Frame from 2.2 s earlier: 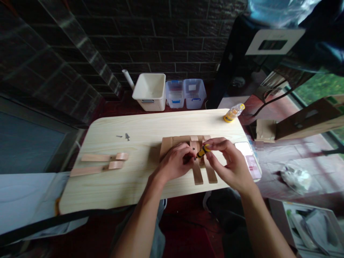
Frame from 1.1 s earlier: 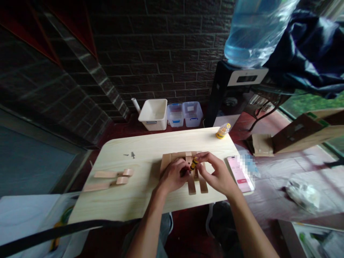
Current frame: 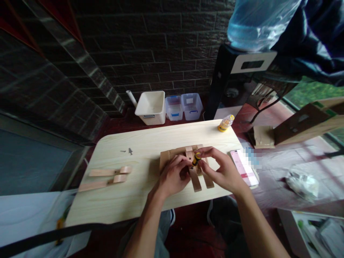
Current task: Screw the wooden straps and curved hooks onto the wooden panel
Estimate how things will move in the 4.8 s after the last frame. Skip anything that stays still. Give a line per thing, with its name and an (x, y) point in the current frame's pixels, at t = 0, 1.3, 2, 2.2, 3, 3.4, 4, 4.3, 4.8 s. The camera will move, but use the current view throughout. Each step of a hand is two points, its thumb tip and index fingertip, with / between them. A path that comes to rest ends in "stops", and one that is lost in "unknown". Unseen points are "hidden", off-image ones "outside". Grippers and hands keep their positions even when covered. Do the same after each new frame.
left hand: (186, 173)/(192, 169) (191, 165)/(194, 166) (188, 168)/(193, 166) (190, 172)/(194, 166) (192, 169)/(193, 167) stops

